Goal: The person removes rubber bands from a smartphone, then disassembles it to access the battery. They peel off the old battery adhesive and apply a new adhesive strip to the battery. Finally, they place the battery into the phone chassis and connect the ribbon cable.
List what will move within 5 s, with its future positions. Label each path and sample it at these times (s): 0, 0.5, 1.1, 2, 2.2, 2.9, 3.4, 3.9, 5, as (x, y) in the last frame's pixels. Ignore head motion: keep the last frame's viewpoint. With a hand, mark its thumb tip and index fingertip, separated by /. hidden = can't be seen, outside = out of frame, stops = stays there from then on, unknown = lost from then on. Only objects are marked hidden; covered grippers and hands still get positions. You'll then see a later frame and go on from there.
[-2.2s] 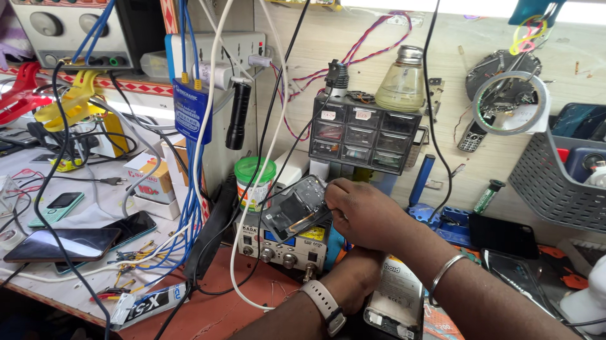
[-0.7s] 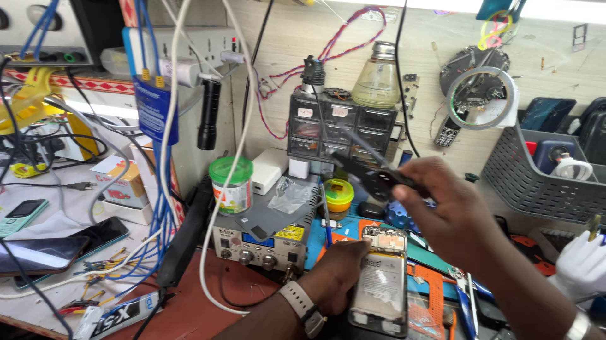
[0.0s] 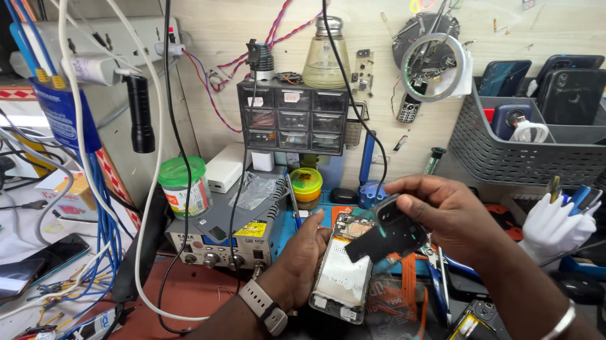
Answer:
opened smartphone with exposed battery: (345, 269) (356, 292) (358, 282) (350, 276) stops
black motherboard cover with camera lens: (393, 232) (380, 256) (373, 241) (354, 230) (353, 229) (354, 229) (353, 226) (353, 225) (348, 222)
left hand: (323, 213)/(360, 232) (355, 238)/(367, 254) (357, 262)/(362, 262) (342, 249)/(348, 251) (343, 249)/(347, 251) (347, 247)/(353, 250) (348, 246)/(349, 248) (350, 248)/(354, 243) (348, 244)/(352, 243)
right hand: (403, 199)/(387, 194) (371, 226)/(360, 225) (366, 256)/(358, 212) (361, 254)/(349, 240) (360, 254)/(345, 239) (362, 252)/(348, 239) (357, 255)/(343, 238) stops

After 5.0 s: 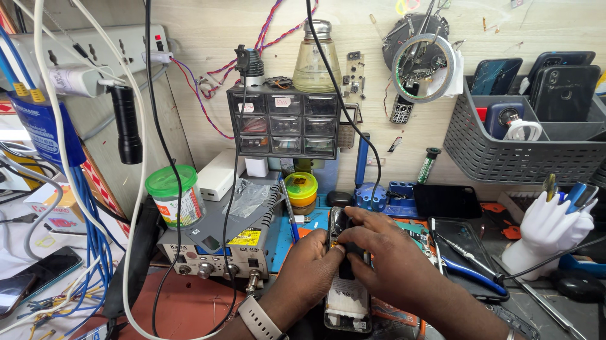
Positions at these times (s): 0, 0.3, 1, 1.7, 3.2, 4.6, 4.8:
opened smartphone with exposed battery: (347, 279) (347, 279) (346, 276) (340, 288) (345, 264) (347, 276) (355, 264)
black motherboard cover with camera lens: (342, 227) (341, 227) (338, 226) (340, 226) (342, 230) (357, 240) (365, 229)
left hand: (343, 249)/(348, 247) (343, 250)/(348, 247) (341, 246)/(340, 247) (340, 249)/(340, 251) (321, 225)/(336, 230) (337, 231)/(346, 246) (337, 234)/(347, 246)
right hand: (352, 262)/(341, 239) (351, 264)/(338, 239) (350, 260)/(341, 236) (343, 269)/(336, 238) (356, 245)/(370, 225) (366, 216)/(360, 227) (375, 207)/(370, 218)

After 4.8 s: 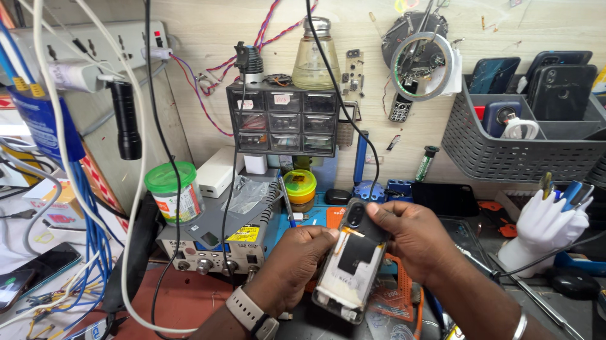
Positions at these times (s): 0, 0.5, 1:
left hand: (335, 233)/(345, 245) (336, 224)/(346, 236) (331, 224)/(367, 255)
right hand: (373, 206)/(368, 217) (379, 200)/(369, 211) (369, 203)/(354, 211)

